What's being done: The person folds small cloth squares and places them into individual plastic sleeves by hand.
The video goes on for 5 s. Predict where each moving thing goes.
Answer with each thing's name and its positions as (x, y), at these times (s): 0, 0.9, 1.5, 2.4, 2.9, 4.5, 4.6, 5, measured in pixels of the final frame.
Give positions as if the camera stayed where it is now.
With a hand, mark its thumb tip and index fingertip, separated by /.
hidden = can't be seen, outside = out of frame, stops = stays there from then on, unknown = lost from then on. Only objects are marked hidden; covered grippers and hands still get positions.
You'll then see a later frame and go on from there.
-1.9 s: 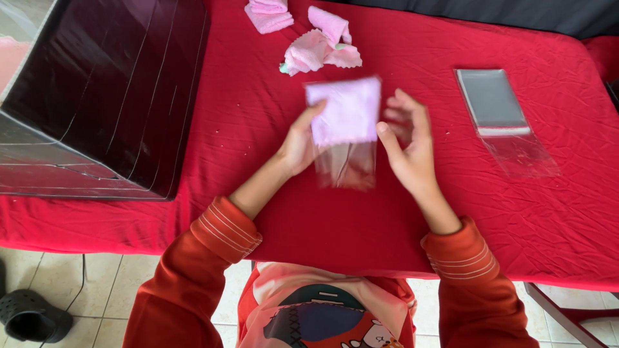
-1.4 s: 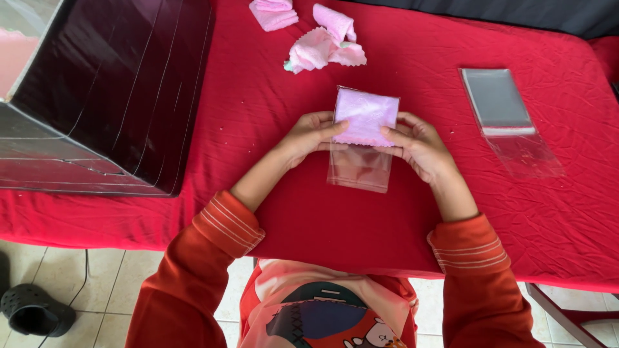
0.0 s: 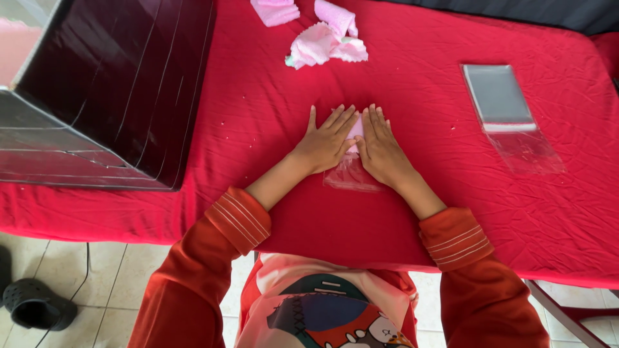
folded pink cloth in clear plastic sleeve: (354, 144) (357, 143) (371, 112) (360, 133) (360, 132) outside outside (12, 39)
left hand: (354, 140)/(357, 115) (339, 112)/(343, 93) (348, 117)/(341, 75) (359, 145)/(359, 119) (358, 142)/(358, 120) unknown
right hand: (357, 139)/(364, 114) (375, 124)/(373, 102) (390, 116)/(406, 95) (361, 146)/(367, 119) (362, 146)/(365, 122) (360, 142)/(365, 129) stops

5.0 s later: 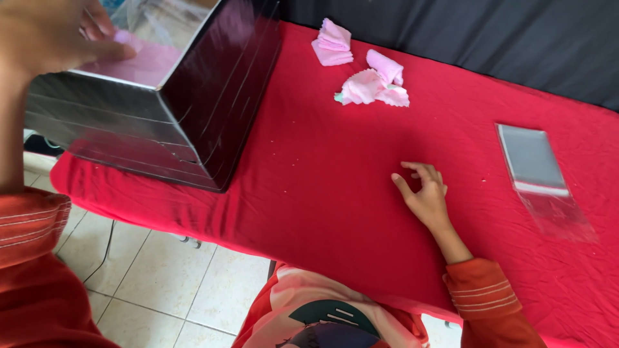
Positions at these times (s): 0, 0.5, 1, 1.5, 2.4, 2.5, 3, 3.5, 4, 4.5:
pink and green scalloped cloth: (368, 89) (368, 89) (368, 89) (359, 84) (384, 166) (390, 183) (452, 109) (385, 171) (376, 185) (377, 185)
left hand: (133, 51)/(105, 41) outside (347, 110)/(340, 97) (337, 61)/(329, 53) (433, 115)/(460, 92) (416, 130)/(441, 110) (399, 90)/(402, 91) (330, 187)/(329, 187) (377, 186)/(379, 161) (350, 165)/(340, 139)
right hand: (395, 178)/(402, 167) (383, 128)/(381, 118) (364, 118)/(358, 104) (367, 124)/(361, 113) (419, 148)/(415, 141) (431, 170)/(439, 174) (519, 135)/(516, 133) (440, 214)/(431, 213) (377, 184)/(380, 161) (409, 177)/(422, 160)

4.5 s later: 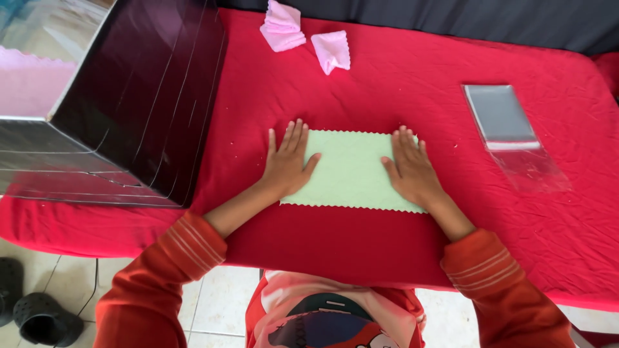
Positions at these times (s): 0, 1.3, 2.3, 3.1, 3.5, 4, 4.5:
left hand: (320, 153)/(306, 127) (301, 174)/(289, 144) (322, 154)/(314, 129) (332, 183)/(326, 152) (311, 182)/(302, 152) (349, 155)/(341, 130) (317, 151)/(308, 126)
right hand: (382, 156)/(394, 136) (407, 181)/(421, 158) (395, 156)/(404, 137) (376, 185)/(383, 157) (406, 188)/(413, 163) (358, 163)/(359, 137) (402, 158)/(408, 138)

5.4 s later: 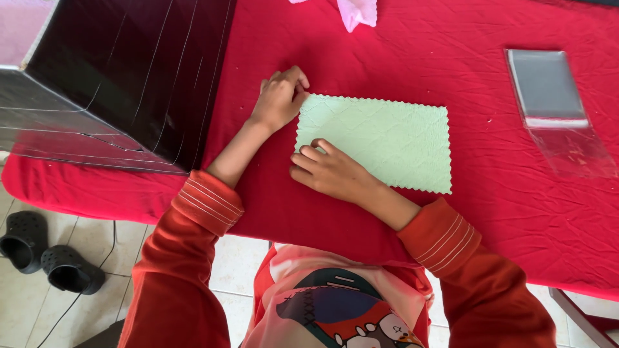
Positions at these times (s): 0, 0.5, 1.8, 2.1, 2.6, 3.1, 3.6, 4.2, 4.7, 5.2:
pink and green scalloped cloth: (373, 143) (389, 144) (393, 140) (392, 144) stops
left hand: (304, 94)/(304, 87) (355, 85)/(357, 72) (366, 96)/(373, 86) (349, 119)/(371, 109) (357, 123)/(366, 100) (358, 111)/(366, 89) (376, 128)/(374, 106) (363, 110)/(370, 83) (364, 126)/(373, 102) (350, 146)/(347, 113)
right hand: (303, 166)/(296, 170) (367, 168)/(359, 172) (363, 179)/(362, 167) (333, 183)/(331, 144) (328, 210)/(325, 161) (333, 215)/(323, 175) (322, 190)/(320, 146) (337, 209)/(331, 169) (340, 230)/(347, 179) (440, 184)/(459, 179)

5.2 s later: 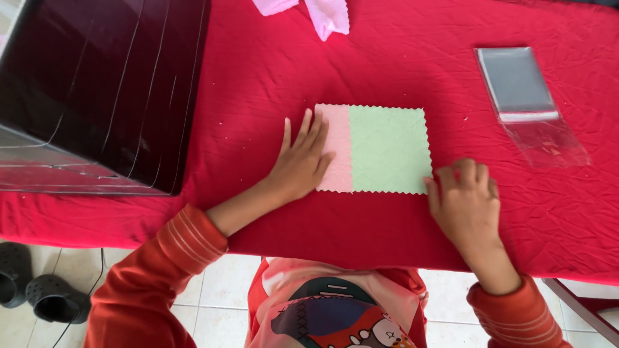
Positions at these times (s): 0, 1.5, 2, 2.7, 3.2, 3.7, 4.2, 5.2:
pink and green scalloped cloth: (373, 149) (344, 141) stops
left hand: (331, 152)/(326, 120) (324, 105)/(323, 90) (318, 108)/(319, 93) (326, 124)/(327, 91) (345, 148)/(336, 108) (342, 139)/(334, 108) (338, 157)/(336, 124) (369, 215)/(376, 177)
right hand: (422, 183)/(440, 176) (327, 181)/(323, 181) (322, 185)/(318, 186) (332, 176)/(329, 168) (319, 136)/(333, 111) (355, 128)/(363, 104) (334, 160)/(341, 130) (357, 143)/(344, 117)

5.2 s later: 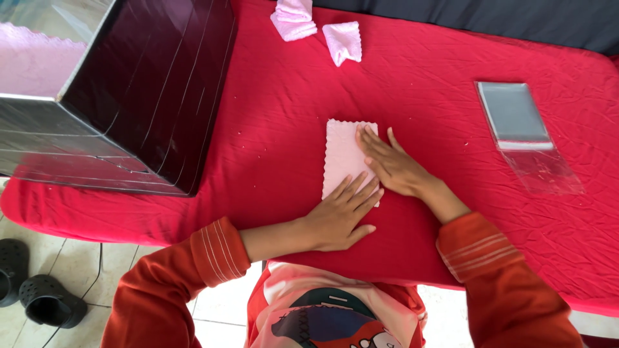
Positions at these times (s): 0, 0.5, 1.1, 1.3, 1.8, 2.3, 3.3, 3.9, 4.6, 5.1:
left hand: (374, 228)/(381, 193) (373, 223)/(380, 189) (342, 194)/(344, 160) (336, 199)/(338, 163) (331, 197)/(334, 191) (337, 184)/(333, 186) (330, 141)/(330, 138) (328, 136)/(322, 136) (342, 134)/(335, 115) (354, 162)/(342, 131)
right hand: (365, 160)/(354, 136) (366, 134)/(361, 112) (366, 190)/(367, 160) (371, 195)/(372, 164) (392, 190)/(375, 164) (370, 196)/(360, 181) (366, 141)/(364, 145) (367, 137)/(373, 140) (326, 175)/(334, 141) (336, 181)/(346, 140)

